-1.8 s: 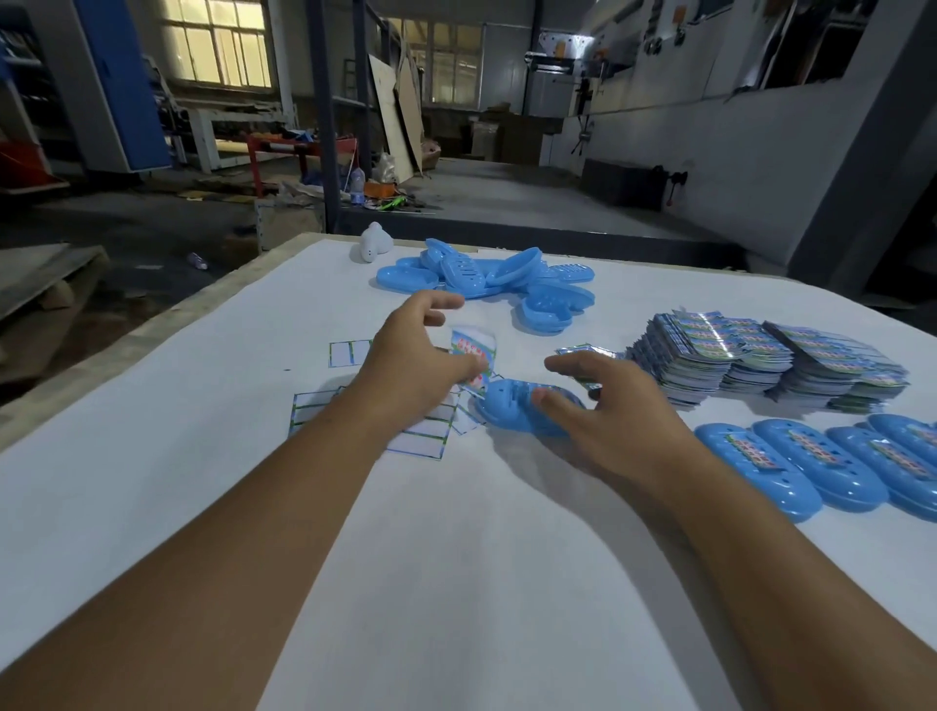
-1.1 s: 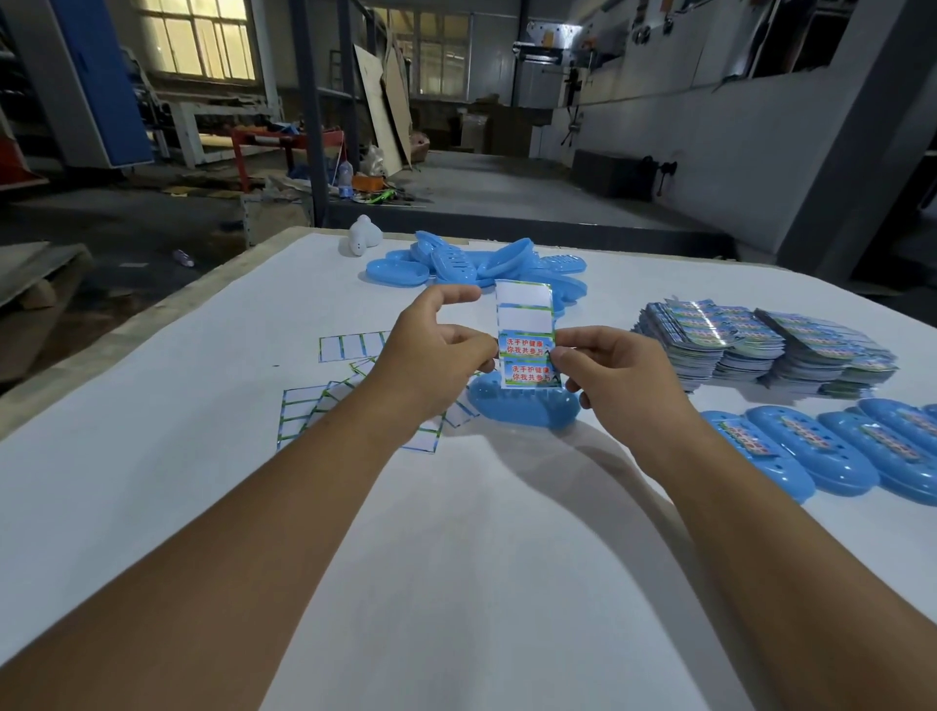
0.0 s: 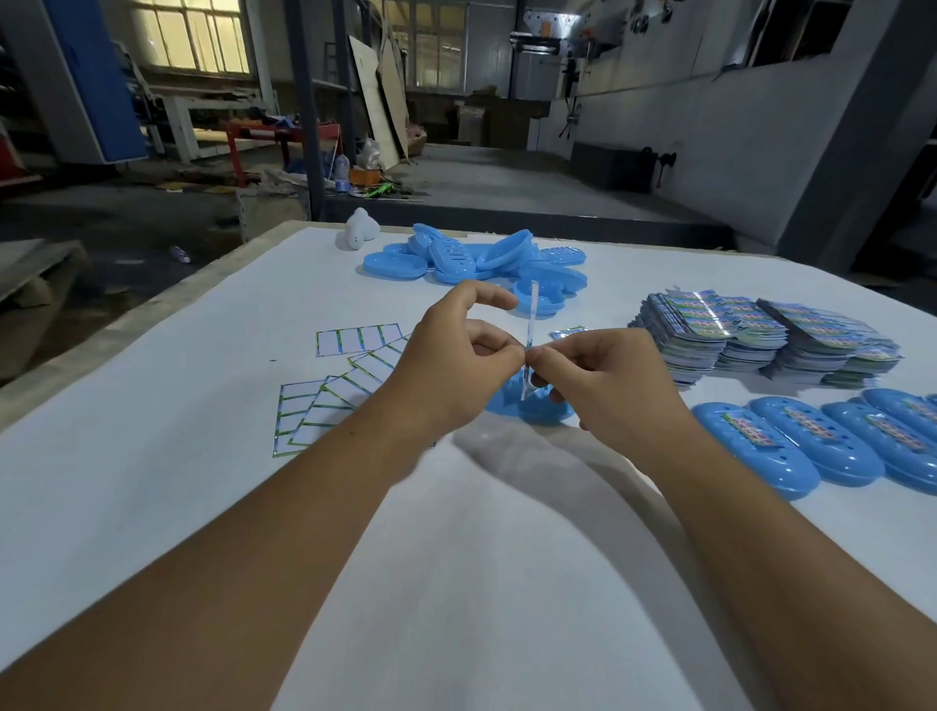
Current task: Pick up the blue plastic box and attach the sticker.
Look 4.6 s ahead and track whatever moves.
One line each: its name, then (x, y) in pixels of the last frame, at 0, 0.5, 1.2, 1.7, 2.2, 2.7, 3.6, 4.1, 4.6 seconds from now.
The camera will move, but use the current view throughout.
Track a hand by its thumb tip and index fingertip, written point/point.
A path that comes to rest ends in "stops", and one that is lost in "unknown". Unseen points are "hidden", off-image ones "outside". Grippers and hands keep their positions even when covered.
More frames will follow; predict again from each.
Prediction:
partly used sticker sheet: (530, 337) (531, 330) (541, 325) (548, 320) (518, 326) (532, 316) (567, 329) (492, 342) (382, 399)
small colorful sticker: hidden hidden hidden hidden (517, 340) (512, 339) (505, 338) (453, 286) (471, 307)
small colorful sticker: hidden hidden hidden hidden (510, 367) (530, 367) (560, 365) (479, 391) (391, 419)
left hand: (521, 348)/(517, 306) (527, 350)/(528, 320) (528, 371)/(537, 319) (520, 347)/(521, 307) (496, 338)/(507, 326) (529, 329)/(522, 332) (477, 334)/(470, 344) (438, 278)/(409, 290) (423, 271)/(384, 284)
right hand: (532, 348)/(526, 364) (542, 358)/(537, 385) (544, 358)/(529, 375) (547, 345)/(537, 354) (541, 331)/(522, 348) (544, 328)/(529, 356) (600, 328)/(586, 352) (523, 353)/(517, 373) (427, 390)/(441, 419)

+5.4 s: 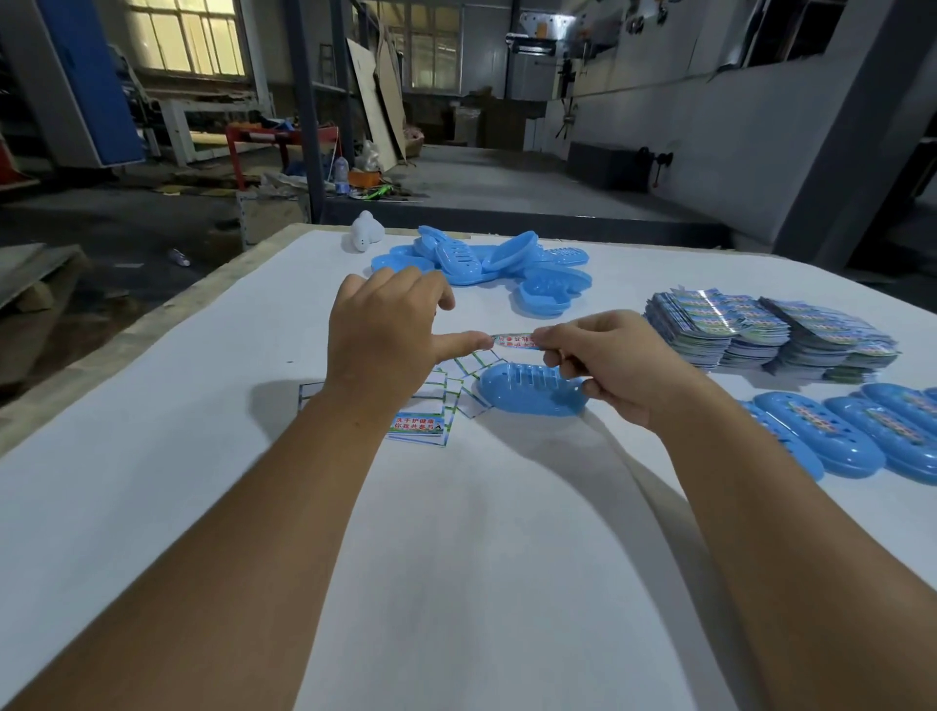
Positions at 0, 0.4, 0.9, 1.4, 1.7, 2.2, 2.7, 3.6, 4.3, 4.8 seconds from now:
blue plastic soap box: (533, 388) (533, 388) (533, 388) (543, 396) (543, 397) (546, 399) (537, 389) (681, 452) (721, 448) (758, 443)
small colorful sticker: (514, 340) (519, 343) (527, 363) (533, 376) (535, 378) (634, 401) (757, 430) stops
left hand: (496, 336)/(438, 306) (487, 324)/(472, 356) (509, 350)/(497, 376) (522, 364)/(509, 385) (521, 370)/(507, 387) (524, 357)/(492, 354) (498, 317)/(483, 339) (561, 391)/(562, 374) (497, 384)/(452, 391) (468, 315)/(462, 329)
right hand: (532, 337)/(536, 355) (539, 331)/(543, 352) (537, 352)/(559, 379) (539, 367)/(566, 389) (541, 370)/(569, 387) (537, 366)/(583, 369) (541, 344)/(553, 335) (639, 419)/(686, 418) (668, 414)/(653, 378) (548, 346)/(555, 309)

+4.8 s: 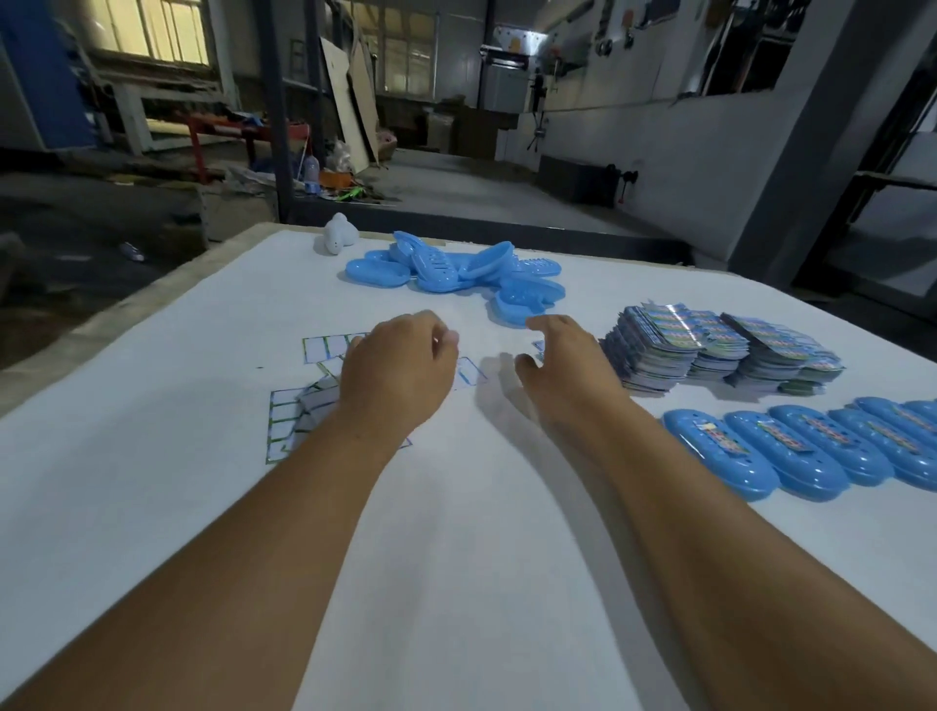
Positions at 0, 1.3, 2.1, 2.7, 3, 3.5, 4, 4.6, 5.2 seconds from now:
blue plastic soap box: (529, 293) (494, 377) (495, 395) stops
partly used sticker sheet: hidden hidden (360, 438) (378, 403) (387, 392) (414, 358) (475, 311) (479, 312) (469, 310)
small colorful sticker: hidden hidden (366, 448) (383, 421) (390, 411) (433, 374) (471, 349) (480, 348) hidden
left hand: (448, 325)/(441, 338) (498, 411)/(489, 333) (399, 432)/(366, 368) (416, 390)/(399, 351) (414, 377)/(394, 346) (445, 326)/(413, 314) (449, 314)/(435, 297) (452, 344)/(450, 301) (469, 344)/(462, 307)
right hand: (525, 356)/(531, 320) (498, 354)/(502, 337) (490, 422)/(489, 371) (489, 419)/(488, 369) (476, 373)/(479, 341) (458, 353)/(467, 316) (492, 335)/(491, 319) (496, 328)/(506, 315) (473, 338)/(470, 358)

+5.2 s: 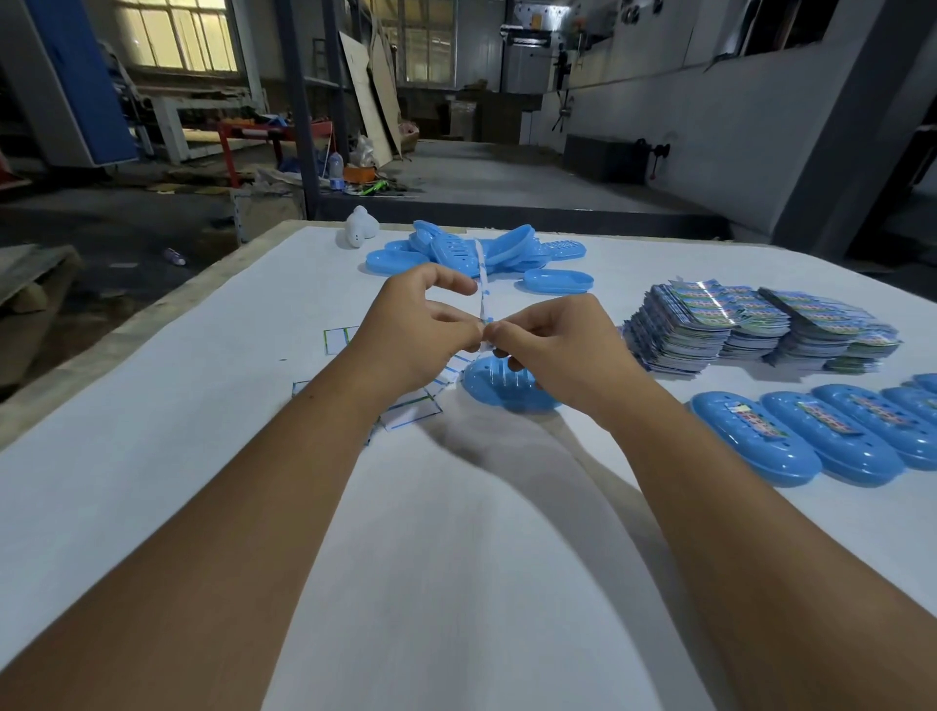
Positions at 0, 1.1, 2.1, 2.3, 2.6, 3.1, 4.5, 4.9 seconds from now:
left hand: (484, 328)/(476, 291) (462, 304)/(456, 279) (487, 338)/(470, 271) (485, 336)/(465, 270) (478, 331)/(455, 267) (470, 335)/(461, 268) (504, 314)/(503, 324) (493, 301)/(491, 319)
right hand: (488, 322)/(485, 342) (547, 306)/(528, 334) (534, 296)/(525, 317) (534, 297)/(525, 320) (538, 303)/(527, 335) (540, 302)/(533, 327) (512, 314)/(526, 341) (505, 310)/(500, 335)

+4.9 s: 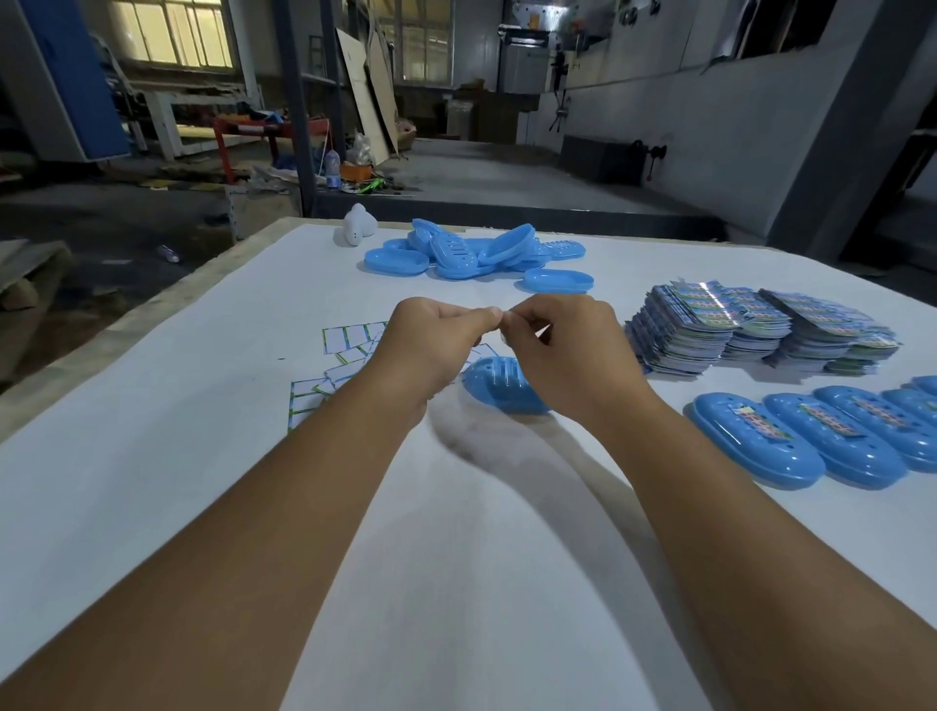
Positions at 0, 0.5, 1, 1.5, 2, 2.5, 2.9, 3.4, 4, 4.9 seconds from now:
blue plastic soap box: (509, 384) (509, 384) (509, 384) (526, 386) (526, 387) (528, 386) (527, 393) (623, 411) (673, 420) (745, 432)
small colorful sticker: (508, 323) (512, 323) (527, 347) (524, 368) (521, 368) (530, 377) (538, 386) hidden hidden (742, 419)
left hand: (497, 300)/(493, 318) (499, 297)/(489, 310) (521, 335)/(505, 352) (507, 360)/(498, 376) (504, 362)/(489, 379) (512, 350)/(489, 331) (481, 342)/(488, 333) (511, 365)/(517, 358) (519, 366)/(520, 357) (484, 269)/(486, 252)
right hand: (508, 310)/(503, 334) (531, 310)/(531, 343) (534, 339)/(551, 364) (534, 359)/(552, 379) (528, 365)/(559, 382) (519, 359)/(548, 339) (502, 403)/(495, 341) (604, 406)/(630, 414) (689, 405)/(664, 365) (520, 353)/(509, 332)

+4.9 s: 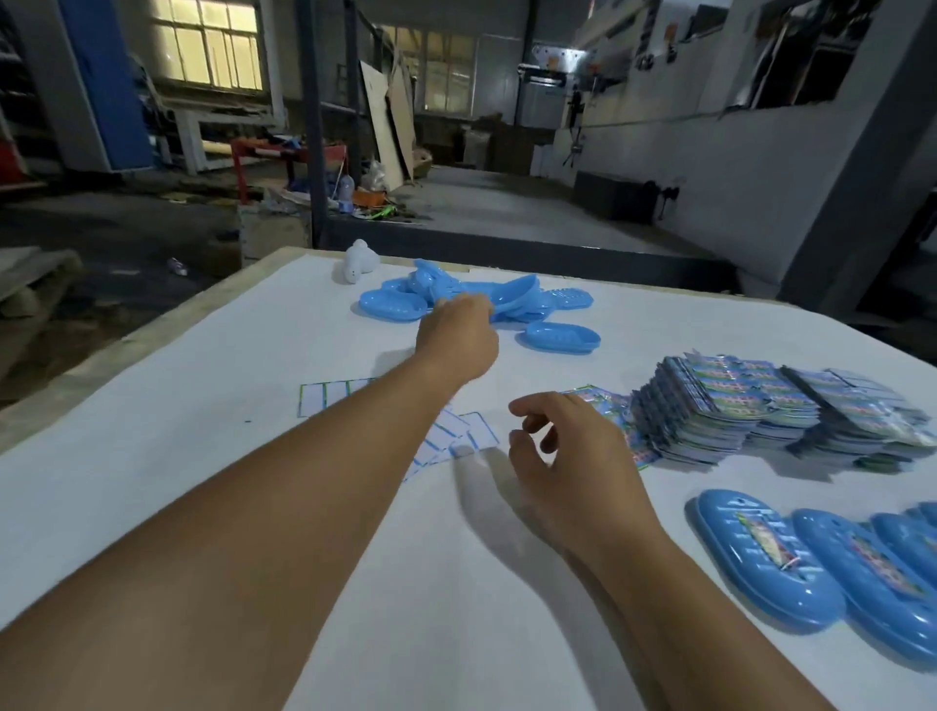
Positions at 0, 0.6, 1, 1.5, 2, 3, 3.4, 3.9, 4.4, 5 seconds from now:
blue plastic soap box: (508, 295) (531, 269) (520, 382) (513, 478) (513, 489) (498, 494) stops
full colorful sticker sheet: (615, 418) (615, 418) (615, 418) (615, 418) (605, 424) (510, 439) (541, 439) (529, 397) (545, 446) (545, 463)
left hand: (484, 325)/(487, 307) (527, 278)/(522, 283) (488, 379)/(496, 370) (508, 443)/(491, 405) (525, 498)/(519, 455) (502, 406)/(495, 442) (501, 406)/(506, 421) (496, 389)/(487, 371) (492, 388)/(490, 369) (512, 403)/(505, 376)
right hand: (516, 435)/(505, 409) (545, 414)/(538, 386) (527, 408)/(557, 360) (508, 493)/(518, 440) (614, 452)/(624, 454) (527, 437)/(533, 453) (552, 395)/(573, 394) (543, 427)/(557, 377) (541, 405)/(557, 374) (540, 418)/(548, 425)

